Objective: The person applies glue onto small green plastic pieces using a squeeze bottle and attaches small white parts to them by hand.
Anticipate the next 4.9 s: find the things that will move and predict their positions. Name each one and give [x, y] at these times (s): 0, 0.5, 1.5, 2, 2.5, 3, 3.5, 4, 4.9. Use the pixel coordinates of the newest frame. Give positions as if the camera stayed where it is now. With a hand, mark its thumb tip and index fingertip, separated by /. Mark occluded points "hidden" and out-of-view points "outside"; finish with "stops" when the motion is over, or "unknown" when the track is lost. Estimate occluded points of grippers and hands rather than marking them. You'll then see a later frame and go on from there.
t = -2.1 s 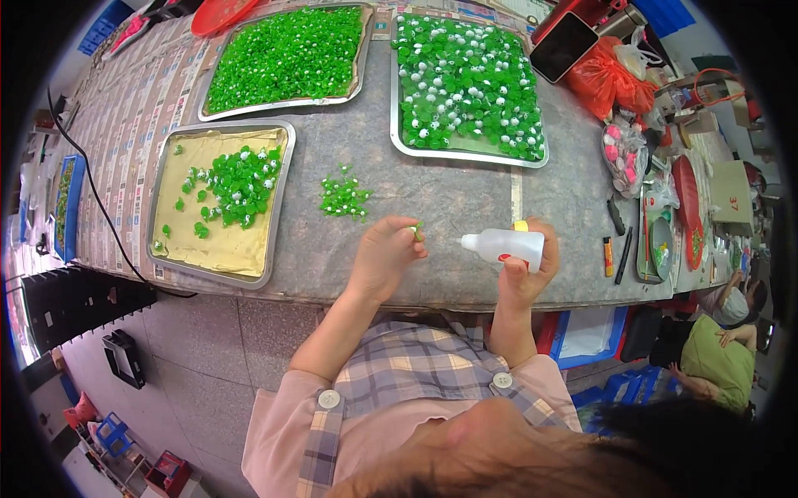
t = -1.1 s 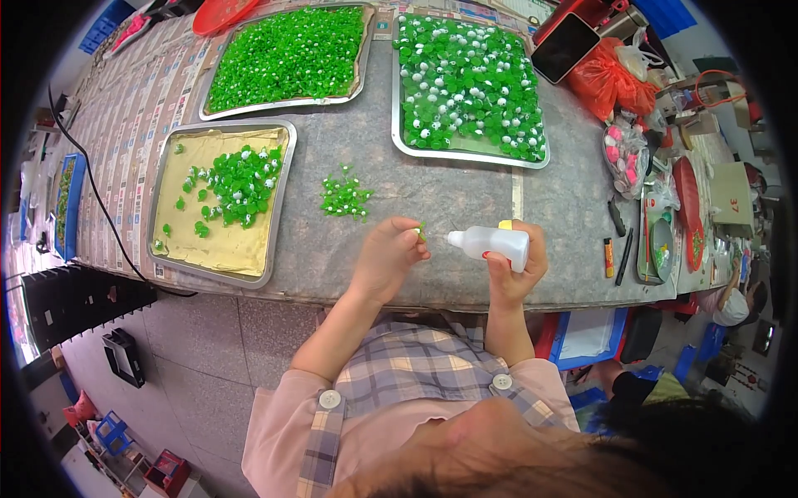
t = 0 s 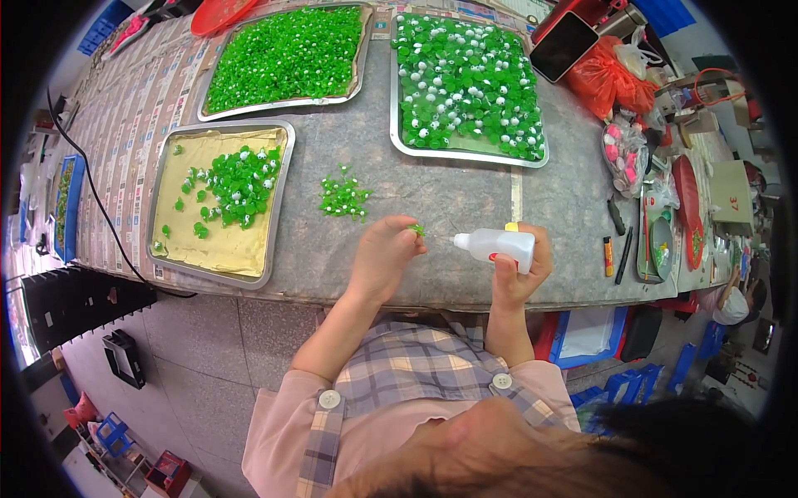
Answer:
white squeeze glue bottle: [500, 247] [553, 206] stops
small green plastic piece: [416, 230] [415, 228] [422, 226] [426, 225] [434, 237] [433, 235] [431, 235] [432, 247] [422, 246]
round white and green plastic part: hidden hidden [475, 121] [441, 232] [443, 239] [446, 231] [439, 237] [440, 248] [428, 243]
left hand: [410, 232]/[411, 222] [407, 230]/[408, 218] [405, 228]/[406, 219] [418, 225]/[420, 218] [424, 236]/[428, 228] [422, 238]/[424, 228] [424, 239]/[422, 230] [429, 246]/[430, 239] [421, 249]/[419, 240]
right hand: [494, 255]/[515, 231] [546, 210]/[559, 194] [483, 136]/[485, 122] [444, 240]/[453, 195] [447, 247]/[460, 189] [450, 236]/[447, 223] [445, 244]/[447, 226] [448, 248]/[448, 231] [438, 239]/[427, 229]

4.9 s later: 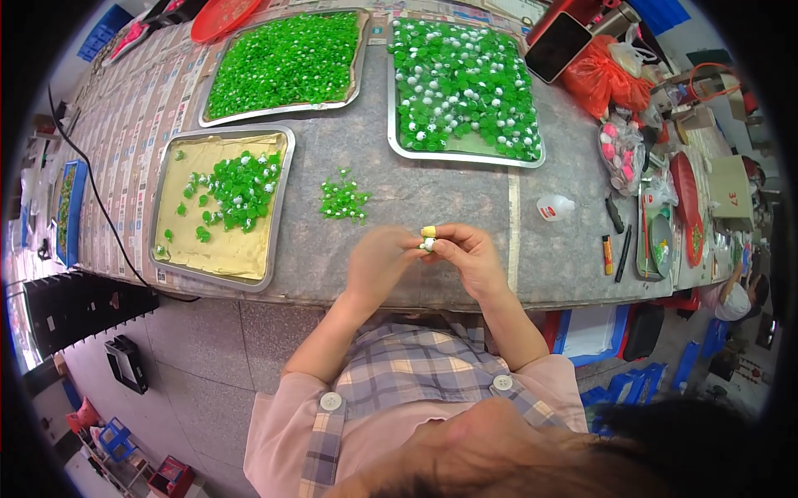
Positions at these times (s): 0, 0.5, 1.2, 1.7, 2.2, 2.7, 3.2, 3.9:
white squeeze glue bottle: [554, 208] [554, 208] [554, 208] [554, 208] [554, 208] [554, 208] [554, 208] [527, 239]
pile of small green plastic pieces: [343, 198] [333, 199] [403, 202] [403, 201] [405, 205] [390, 201] stops
small green plastic piece: hidden hidden hidden hidden hidden hidden [404, 218] [419, 229]
left hand: [420, 250]/[418, 241] [323, 213]/[305, 189] [413, 238]/[396, 184] [404, 227]/[401, 190] [387, 215]/[391, 201] [418, 242]/[422, 223] [397, 224]/[397, 218] [410, 227]/[416, 219]
right hand: [437, 240]/[427, 230] [336, 203]/[326, 174] [451, 197]/[446, 185] [431, 212]/[429, 192] [430, 212]/[427, 191] [429, 229]/[425, 199] [573, 215]/[584, 212] [520, 251]/[538, 227]

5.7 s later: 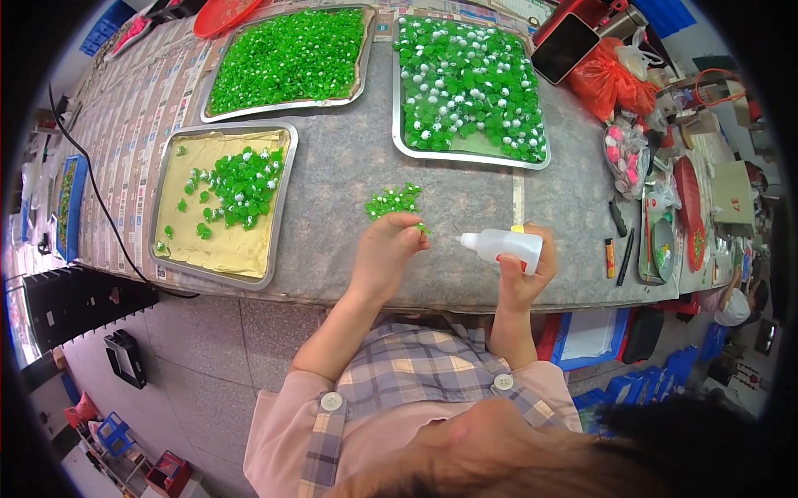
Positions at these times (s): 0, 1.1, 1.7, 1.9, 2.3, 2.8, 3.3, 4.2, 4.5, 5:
white squeeze glue bottle: [506, 248] [554, 213] stops
small green plastic piece: [421, 228] [405, 217] [410, 227] [427, 231] [425, 233] [425, 235] [435, 235] [437, 250] [431, 251] hidden
round white and green plastic part: hidden hidden [450, 183] [439, 230] [439, 238] [438, 240] [445, 236] [444, 250] [438, 250] [285, 188]
left hand: [414, 230]/[415, 220] [397, 220]/[397, 210] [397, 224]/[398, 216] [420, 229]/[422, 222] [417, 233]/[419, 224] [415, 233]/[418, 226] [425, 236]/[427, 229] [433, 251]/[432, 245] [430, 254]/[428, 246] [296, 199]/[286, 193]
right hand: [501, 255]/[518, 234] [545, 196]/[561, 183] [455, 182]/[459, 170] [446, 235]/[445, 218] [450, 242]/[447, 227] [445, 247]/[445, 228] [452, 242]/[452, 226] [451, 250]/[443, 237] [447, 249]/[438, 238] [429, 215]/[431, 197]

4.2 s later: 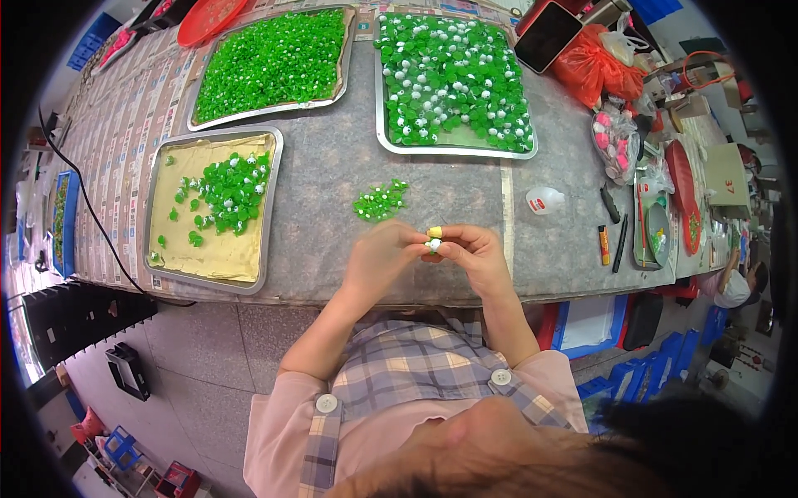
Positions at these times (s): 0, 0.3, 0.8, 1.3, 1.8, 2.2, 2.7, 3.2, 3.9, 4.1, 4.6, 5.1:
white squeeze glue bottle: [544, 200] [544, 200] [544, 200] [544, 200] [544, 200] [544, 200] [532, 207] [500, 235] [483, 237] [493, 235] [498, 237] [483, 236]
round white and green plastic part: [434, 245] [428, 245] [273, 191] hidden hidden hidden hidden hidden hidden hidden hidden hidden
left hand: [423, 246]/[422, 240] [420, 250]/[418, 241] [284, 201]/[274, 196] [386, 223]/[386, 213] [395, 226]/[396, 214] [388, 228]/[393, 216] [394, 222]/[397, 215] [399, 227]/[404, 219] stops
right hand: [441, 245]/[432, 232] [437, 244]/[427, 233] [418, 211]/[419, 193] [426, 220]/[419, 199] [428, 220]/[419, 196] [564, 215]/[581, 217] [520, 208]/[529, 193] [494, 246]/[513, 222] [472, 243]/[497, 225] [484, 244]/[505, 223] [492, 240]/[510, 223] [478, 240]/[497, 225]

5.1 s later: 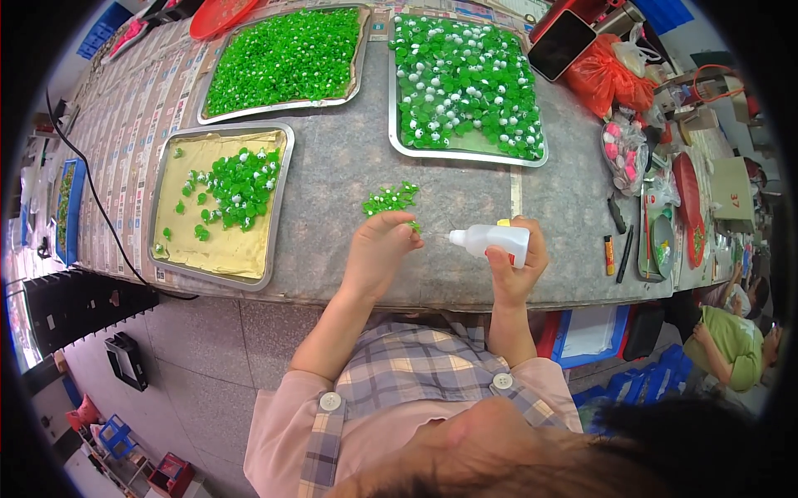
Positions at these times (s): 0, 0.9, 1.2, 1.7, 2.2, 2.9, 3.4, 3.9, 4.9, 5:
white squeeze glue bottle: [494, 243] [556, 209] stops
small green plastic piece: [413, 224] [411, 219] [407, 222] [422, 228] [423, 231] [428, 237] [433, 244] [385, 221] hidden hidden
round white and green plastic part: hidden hidden [460, 131] [438, 229] [434, 235] [435, 238] [440, 244] [393, 220] hidden hidden
right hand: [488, 247]/[507, 232] [568, 195]/[590, 187] [471, 137]/[469, 124] [447, 231]/[443, 213] [441, 240]/[441, 222] [442, 246]/[442, 230] [447, 244]/[440, 230] [434, 219]/[432, 200] [509, 222]/[523, 210] [560, 219]/[577, 214]

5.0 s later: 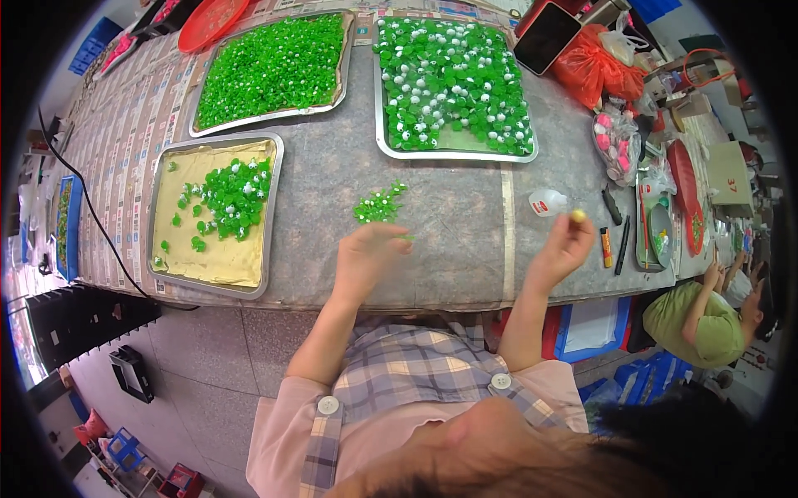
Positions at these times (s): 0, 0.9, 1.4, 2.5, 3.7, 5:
white squeeze glue bottle: [546, 203] [507, 239] [489, 243] [492, 241] [491, 242] [561, 199]
small green plastic piece: [408, 237] [405, 232] [409, 233] [407, 232] [408, 232] [400, 221]
left hand: [402, 242]/[402, 233] [398, 232]/[403, 227] [398, 231]/[405, 232] [397, 227]/[407, 228] [400, 235]/[403, 222] [391, 224]/[396, 216]
right hand: [551, 213]/[568, 207] [501, 250]/[517, 227] [479, 251]/[500, 229] [483, 248]/[503, 228] [492, 245]/[503, 229] [559, 198]/[579, 187]

